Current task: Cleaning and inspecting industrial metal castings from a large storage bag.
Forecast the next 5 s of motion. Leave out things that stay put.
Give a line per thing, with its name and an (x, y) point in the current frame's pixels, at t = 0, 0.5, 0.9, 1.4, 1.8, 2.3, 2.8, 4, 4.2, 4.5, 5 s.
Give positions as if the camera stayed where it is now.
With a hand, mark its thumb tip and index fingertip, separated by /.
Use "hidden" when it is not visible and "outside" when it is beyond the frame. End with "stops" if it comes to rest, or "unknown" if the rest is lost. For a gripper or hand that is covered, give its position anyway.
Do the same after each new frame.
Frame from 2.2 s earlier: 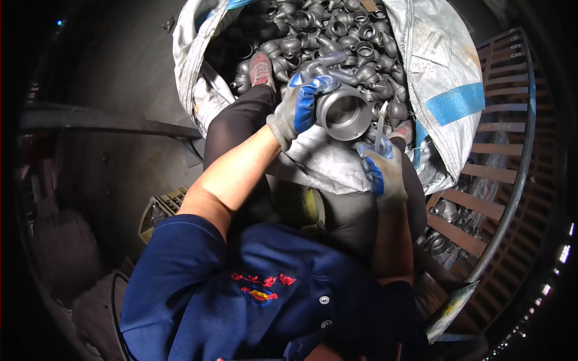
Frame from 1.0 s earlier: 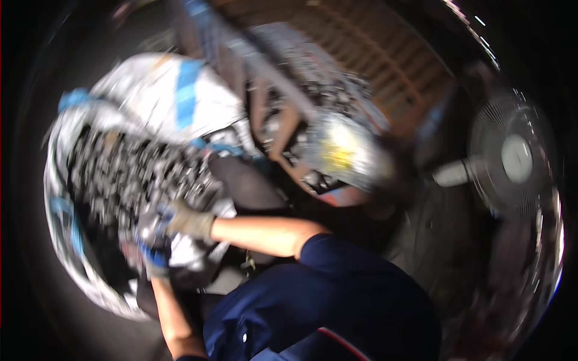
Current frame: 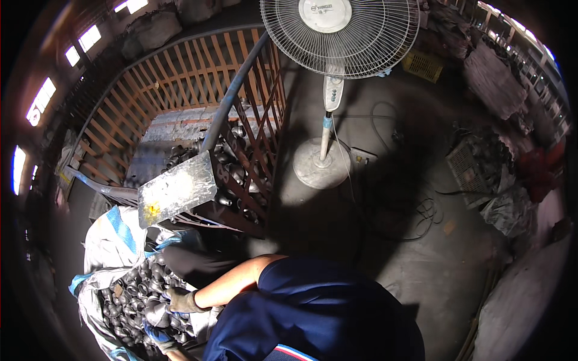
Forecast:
large grey bulbous metal casting: (157, 313) (157, 318) (167, 318) (159, 311) (160, 317) (154, 309) (156, 306) (160, 298) (151, 293) (154, 292) (150, 300)
thin metal putty spatula: hidden (167, 297) (169, 299) (157, 287) (149, 286) (139, 283) (140, 279) (152, 265) hidden hidden hidden
left hand: (164, 317)/(152, 311) (156, 330)/(145, 324) (162, 337)/(159, 329) (160, 331)/(152, 323) (162, 341)/(157, 340) (157, 322)/(155, 318) (166, 320)/(157, 316) (158, 321)/(164, 313) (145, 311)/(153, 307) (144, 311)/(151, 312) (166, 349)/(162, 346)
right hand: (160, 295)/(152, 281) (164, 306)/(157, 297) (175, 311)/(175, 308) (161, 293)/(159, 287) (162, 303)/(163, 301) (146, 286)/(153, 289) (149, 289)/(150, 288) (155, 266)/(157, 273) (154, 271)/(155, 275) (150, 261)/(161, 264) (144, 284)/(153, 285)

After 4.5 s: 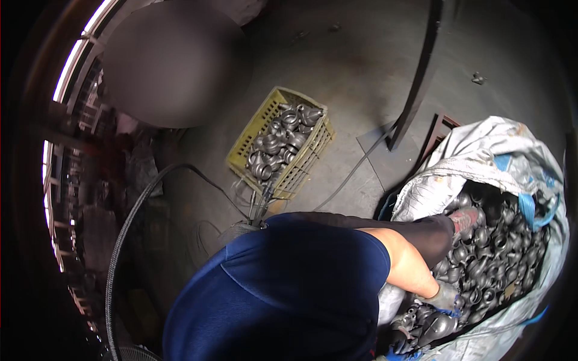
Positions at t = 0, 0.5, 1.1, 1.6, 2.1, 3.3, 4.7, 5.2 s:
large grey bulbous metal casting: (438, 325) (447, 320) (447, 317) (444, 325) (442, 317) (442, 324) (427, 331) (431, 332)
thin metal putty spatula: hidden hidden hidden hidden (425, 349) (422, 358) (428, 360) (422, 340)
left hand: (455, 319)/(455, 309) (481, 234)/(483, 239) (474, 262)/(482, 255) (460, 308)/(460, 312) (453, 310)/(461, 312) (458, 310)/(460, 314) (406, 333)/(442, 330) (409, 337)/(447, 329)
right hand: (420, 354)/(416, 342) (434, 344)/(433, 332) (421, 339)/(433, 325) (418, 337)/(436, 325) (413, 337)/(430, 330) (419, 351)/(420, 345) outside/(422, 359) (397, 352)/(410, 350)

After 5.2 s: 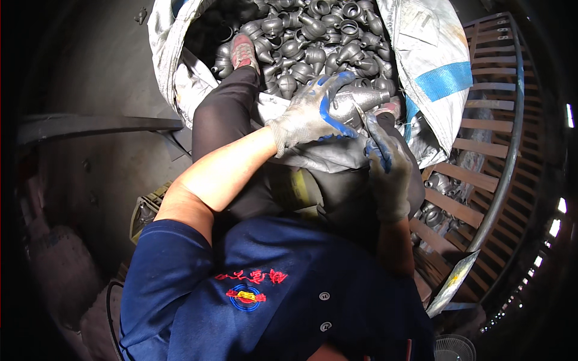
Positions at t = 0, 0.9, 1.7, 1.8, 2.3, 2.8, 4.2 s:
large grey bulbous metal casting: (352, 102) (356, 106) (367, 105) (353, 107) (361, 117) (357, 113) (395, 240)
thin metal putty spatula: (363, 116) (354, 134) (367, 157) (377, 171) (380, 242) (377, 290) (430, 313)
left hand: (353, 136)/(353, 78) (349, 134)/(359, 77) (357, 125)/(360, 101) (345, 94)/(357, 97) (353, 95)/(364, 101) (349, 97)/(356, 96) (384, 239)/(408, 234)
right hand: (374, 151)/(377, 131) (377, 159)/(371, 141) (377, 187)/(375, 169) (381, 206)/(381, 188) (382, 291)/(386, 284) (369, 308)/(381, 292) (422, 318)/(431, 311)

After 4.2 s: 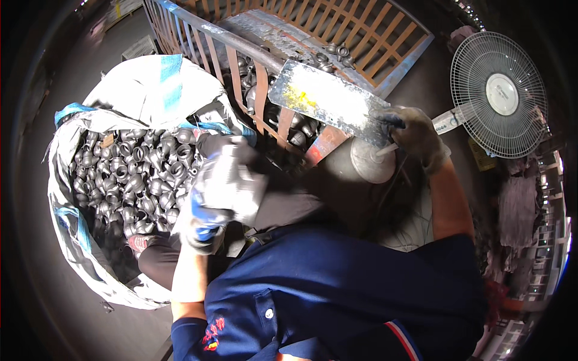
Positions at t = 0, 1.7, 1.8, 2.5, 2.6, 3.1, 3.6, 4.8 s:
large grey bulbous metal casting: (235, 185) (354, 154) (353, 152) (241, 176) (231, 184) (214, 191) (218, 192) (202, 194)
thin metal putty spatula: (383, 116) (368, 113) (368, 113) (266, 174) (252, 180) (237, 191) (235, 190) (211, 198)
left hand: (231, 197)/(230, 172) (355, 190)/(356, 125) (354, 188)/(355, 123) (262, 203)/(222, 155) (255, 208)/(211, 164) (240, 211)/(194, 176) (242, 210)/(195, 179) (227, 205)/(186, 184)
right hand: (389, 127)/(379, 115) (389, 119)/(374, 106) (388, 118)/(373, 106) (298, 186)/(283, 171) (283, 187)/(269, 174) (269, 190)/(251, 185) (265, 192)/(248, 188) (236, 196)/(218, 193)

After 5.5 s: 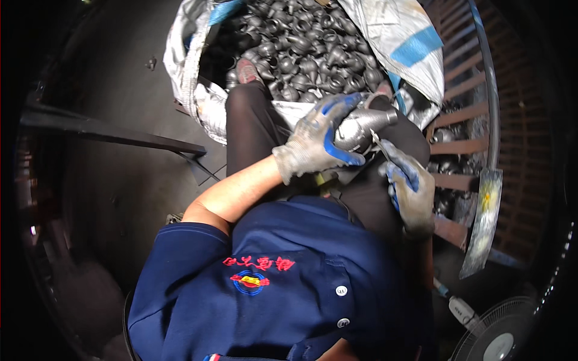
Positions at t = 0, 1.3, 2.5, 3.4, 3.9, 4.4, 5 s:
large grey bulbous metal casting: (358, 128) (364, 138) (362, 138) (363, 141) (362, 148) stops
thin metal putty spatula: (379, 144) (373, 161) (372, 155) (378, 153) (376, 156) (378, 155) (377, 161)
left hand: (360, 158)/(355, 96) (358, 170)/(363, 110) (361, 171)/(360, 114) (362, 166)/(360, 117) (364, 166)/(364, 129) (365, 170)/(367, 125) (362, 174)/(367, 125)
right hand: (391, 171)/(387, 151) (385, 176)/(378, 158) (385, 184)/(382, 162) (388, 183)/(389, 165) (393, 180)/(392, 164) (396, 179)/(396, 168) (397, 185)/(394, 171)

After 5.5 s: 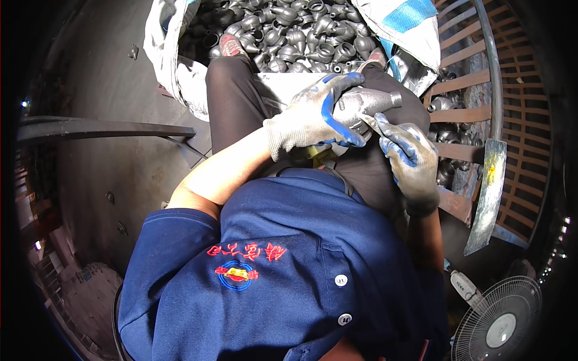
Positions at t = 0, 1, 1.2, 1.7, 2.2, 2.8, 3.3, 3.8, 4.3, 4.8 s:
right hand: (388, 144)/(385, 127) (382, 146)/(379, 126) (379, 149)/(377, 125) (378, 151)/(377, 129) (389, 146)/(385, 127) (385, 143)/(385, 123) (377, 146)/(375, 122) (382, 146)/(377, 126) stops

